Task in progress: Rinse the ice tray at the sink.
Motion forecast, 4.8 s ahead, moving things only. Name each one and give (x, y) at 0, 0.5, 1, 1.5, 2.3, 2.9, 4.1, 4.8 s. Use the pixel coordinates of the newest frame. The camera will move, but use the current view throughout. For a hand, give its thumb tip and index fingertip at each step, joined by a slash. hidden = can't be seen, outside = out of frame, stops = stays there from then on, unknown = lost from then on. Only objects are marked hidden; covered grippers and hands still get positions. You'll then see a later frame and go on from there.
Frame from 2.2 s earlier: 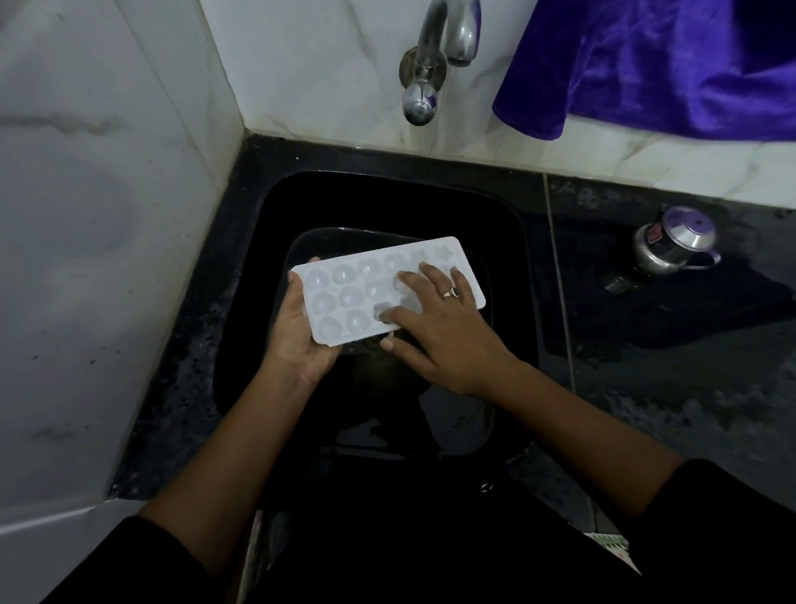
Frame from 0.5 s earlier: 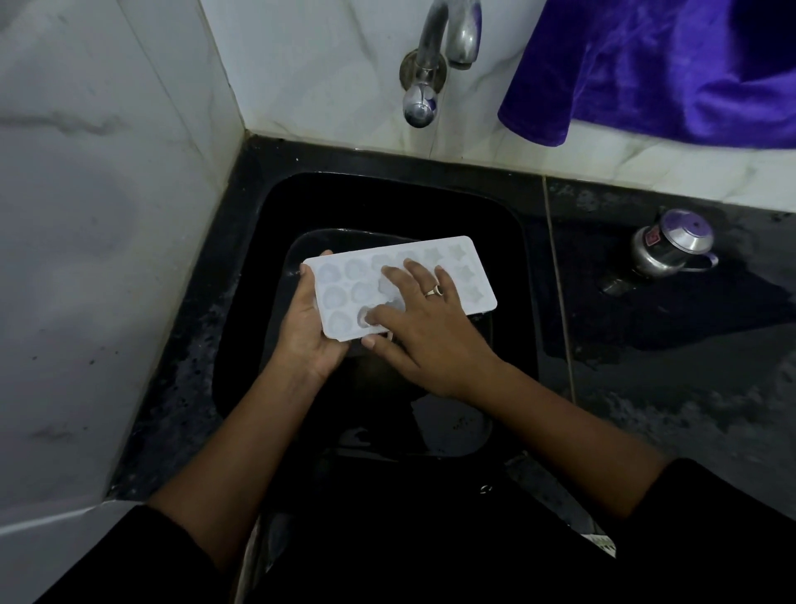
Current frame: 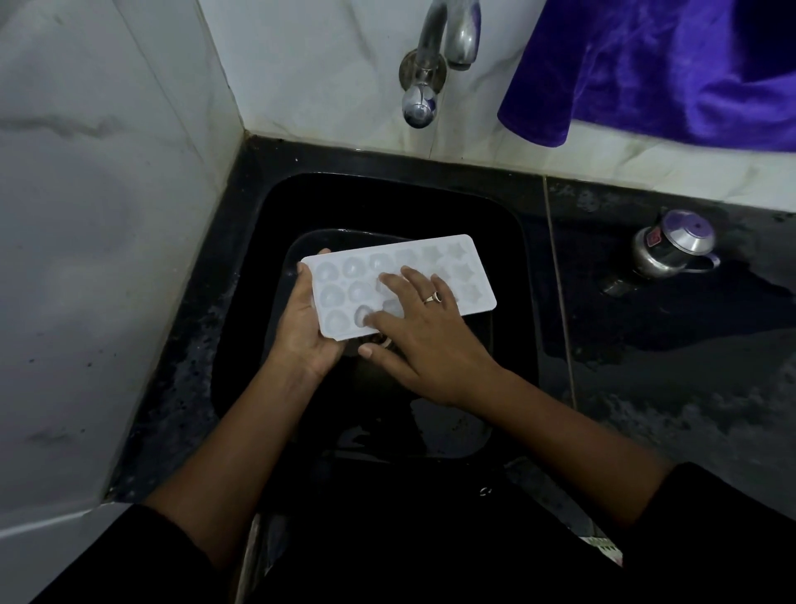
white plastic ice tray: (398, 286) (401, 288) (405, 291) (418, 294) (420, 295) (421, 306) (377, 283) (378, 250)
left hand: (309, 261)/(351, 254) (314, 260)/(355, 257) (314, 262)/(357, 258) (326, 262)/(363, 257) (329, 264)/(365, 258) (328, 273)/(363, 267) (269, 239)/(319, 254) (281, 218)/(303, 207)
right hand: (364, 341)/(373, 322) (365, 342)/(374, 324) (366, 339)/(373, 324) (347, 347)/(352, 330) (344, 350)/(356, 336) (342, 364)/(353, 346) (434, 291)/(466, 280) (478, 228)/(459, 244)

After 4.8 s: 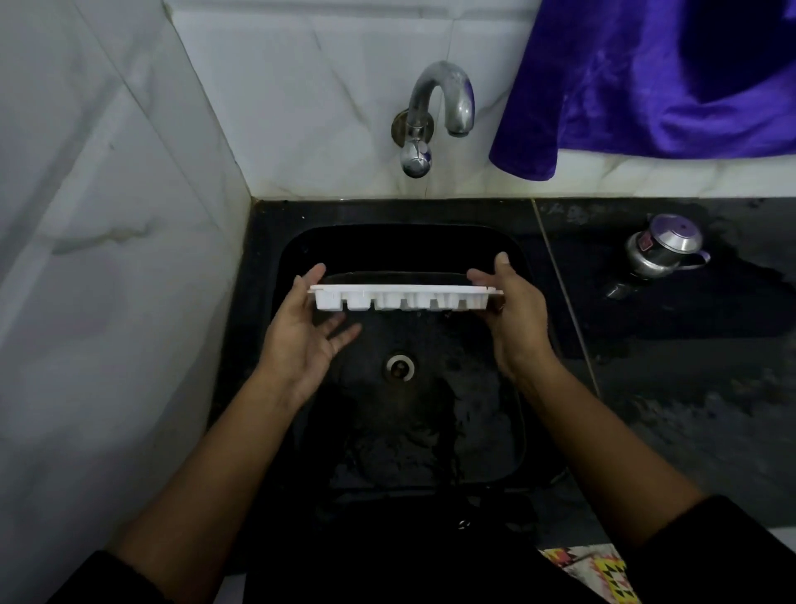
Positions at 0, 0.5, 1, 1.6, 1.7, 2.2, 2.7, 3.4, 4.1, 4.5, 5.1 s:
white plastic ice tray: (403, 296) (383, 296) (375, 276) (375, 280) (374, 281) (371, 291) (368, 280) (387, 274) (409, 273) (428, 277) (465, 275)
left hand: (312, 282)/(327, 267) (317, 282)/(333, 269) (299, 256)/(338, 254) (297, 261)/(335, 253) (296, 265)/(332, 254) (297, 278)/(333, 266) (289, 275)/(331, 263) (307, 259)/(342, 247) (330, 248)/(368, 241) (341, 252)/(376, 243) (373, 246)/(403, 248)
right hand: (492, 264)/(476, 281) (450, 273)/(450, 267) (419, 151)/(411, 173) (411, 147)/(414, 172) (422, 171)/(424, 188) (437, 254)/(429, 264) (434, 232)/(431, 252) (434, 230)/(442, 219) (430, 292)/(439, 240) stops

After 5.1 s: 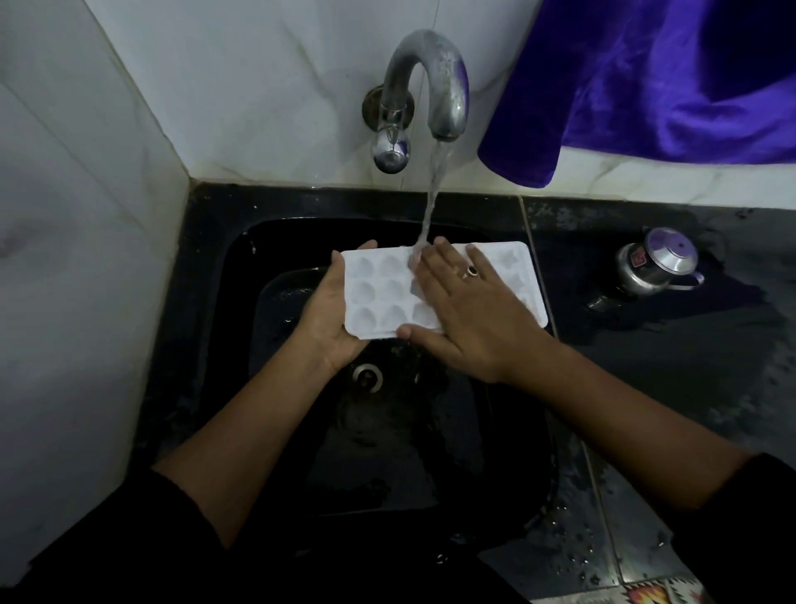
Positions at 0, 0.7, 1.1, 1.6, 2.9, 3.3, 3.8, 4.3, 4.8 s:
white plastic ice tray: (443, 290) (463, 289) (470, 286) (466, 296) (375, 308) (391, 284) (392, 286) (397, 292) (385, 295)
left hand: (336, 253)/(373, 254) (353, 249)/(396, 245) (363, 251)/(405, 250) (362, 259)/(402, 259) (282, 272)/(319, 265) (307, 252)/(338, 247) (313, 251)/(344, 250) (324, 255)/(353, 258) (309, 263)/(337, 264)
right hand: (403, 327)/(418, 255) (398, 338)/(400, 273) (397, 348)/(387, 294) (392, 313)/(390, 264) (421, 303)/(438, 279) (396, 338)/(399, 315) (439, 333)/(426, 312) (405, 356)/(391, 334) (424, 345)/(407, 327)

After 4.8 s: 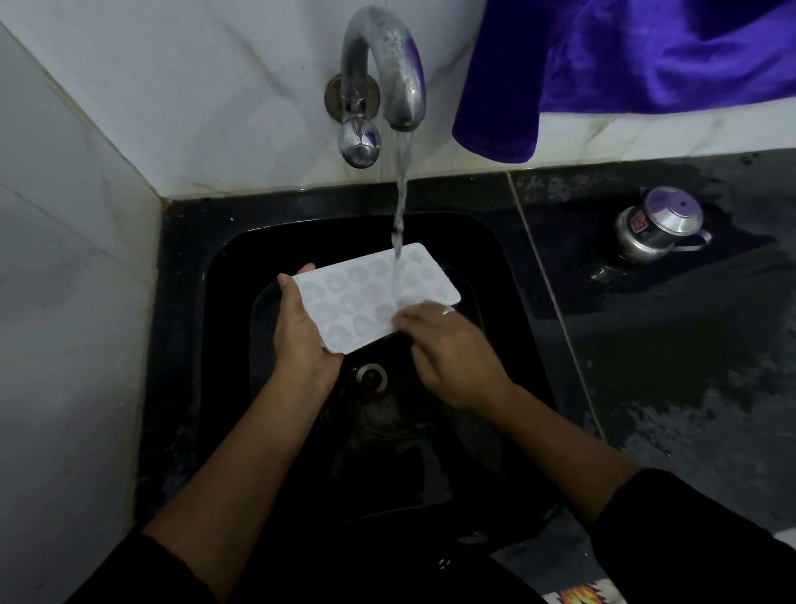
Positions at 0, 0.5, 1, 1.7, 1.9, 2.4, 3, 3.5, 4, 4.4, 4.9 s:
white plastic ice tray: (374, 295) (383, 299) (387, 302) (400, 313) (390, 303) (379, 299) (404, 322) (401, 321) (398, 312) (400, 321) (379, 312)
left hand: (290, 273)/(321, 269) (304, 276)/(334, 272) (315, 280)/(348, 278) (343, 281)/(367, 281) (338, 276)/(359, 278) (329, 274)/(355, 269) (345, 289)/(369, 286) (343, 285)/(368, 281) (337, 278)/(367, 280) (342, 288)/(370, 284) (316, 281)/(354, 280)
right hand: (419, 345)/(401, 326) (404, 335)/(382, 315) (362, 337)/(366, 297) (411, 280)/(432, 271) (364, 299)/(384, 275) (353, 295)/(368, 272) (410, 276)/(431, 268) (400, 280)/(418, 261) (394, 281)/(403, 261) (406, 277)/(421, 265) (354, 311)/(370, 282)

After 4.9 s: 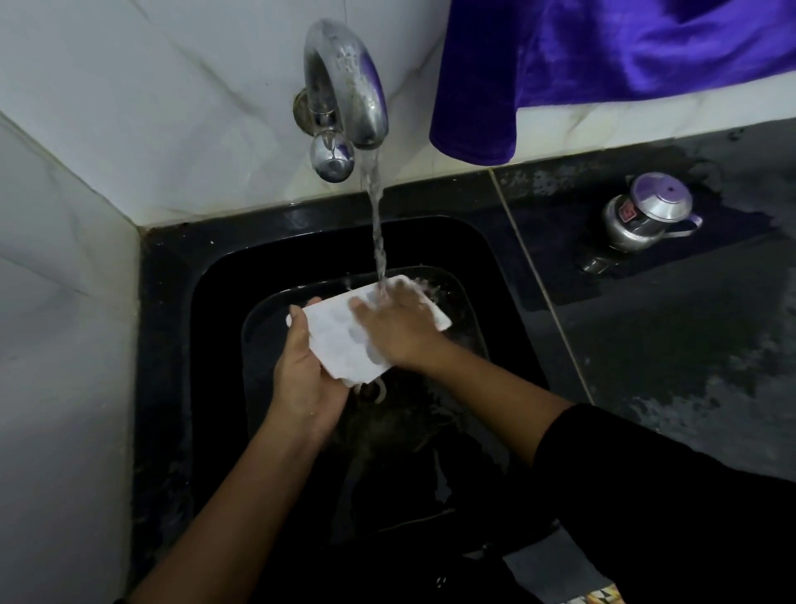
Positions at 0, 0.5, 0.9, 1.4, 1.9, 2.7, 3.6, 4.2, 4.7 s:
white plastic ice tray: (368, 328) (339, 317) (336, 318) (370, 329) (356, 334) (440, 325) (441, 316) (431, 311) (432, 310)
left hand: (300, 302)/(340, 297) (274, 299)/(326, 290) (271, 297)/(322, 287) (302, 305)/(335, 296) (257, 315)/(312, 305) (434, 319)/(387, 283) (410, 311)/(365, 282) (429, 370)/(395, 329) (423, 348)/(367, 312)
right hand: (343, 328)/(359, 294) (342, 337)/(350, 304) (349, 357)/(373, 333) (373, 291)/(405, 281) (412, 283)/(420, 300) (502, 277)/(471, 305) (507, 261)/(473, 289) (496, 260)/(462, 287) (501, 263)/(466, 288)

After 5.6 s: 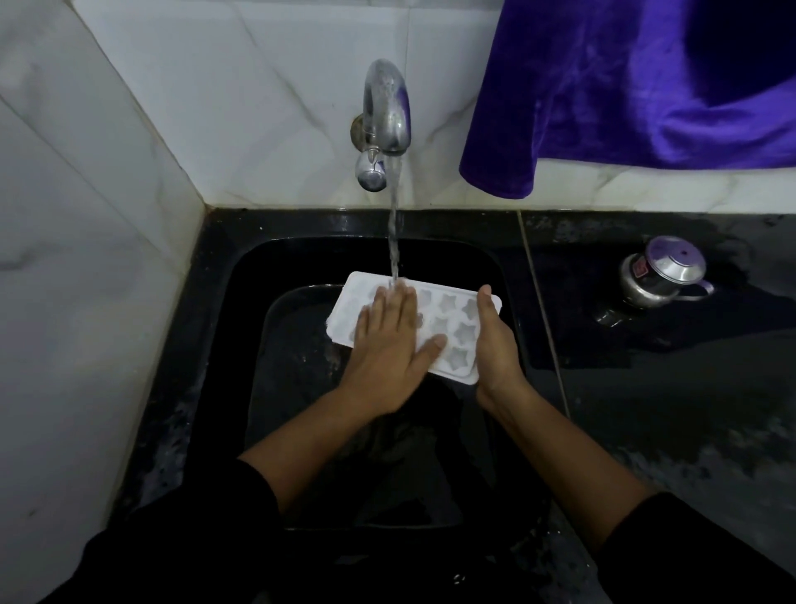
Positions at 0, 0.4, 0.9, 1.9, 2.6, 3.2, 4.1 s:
white plastic ice tray: (414, 325) (398, 319) (390, 308) (463, 301) (452, 293) (408, 283) (395, 297)
left hand: (431, 328)/(403, 282) (421, 306)/(399, 287) (333, 271)/(387, 275) (368, 270)/(416, 270) (354, 264)/(402, 265) (320, 270)/(363, 258) (302, 282)/(341, 271)
right hand: (477, 287)/(443, 308) (444, 273)/(420, 296) (377, 322)/(378, 294) (386, 321)/(398, 254) (375, 317)/(387, 254) (374, 362)/(382, 288) (365, 325)/(379, 260)

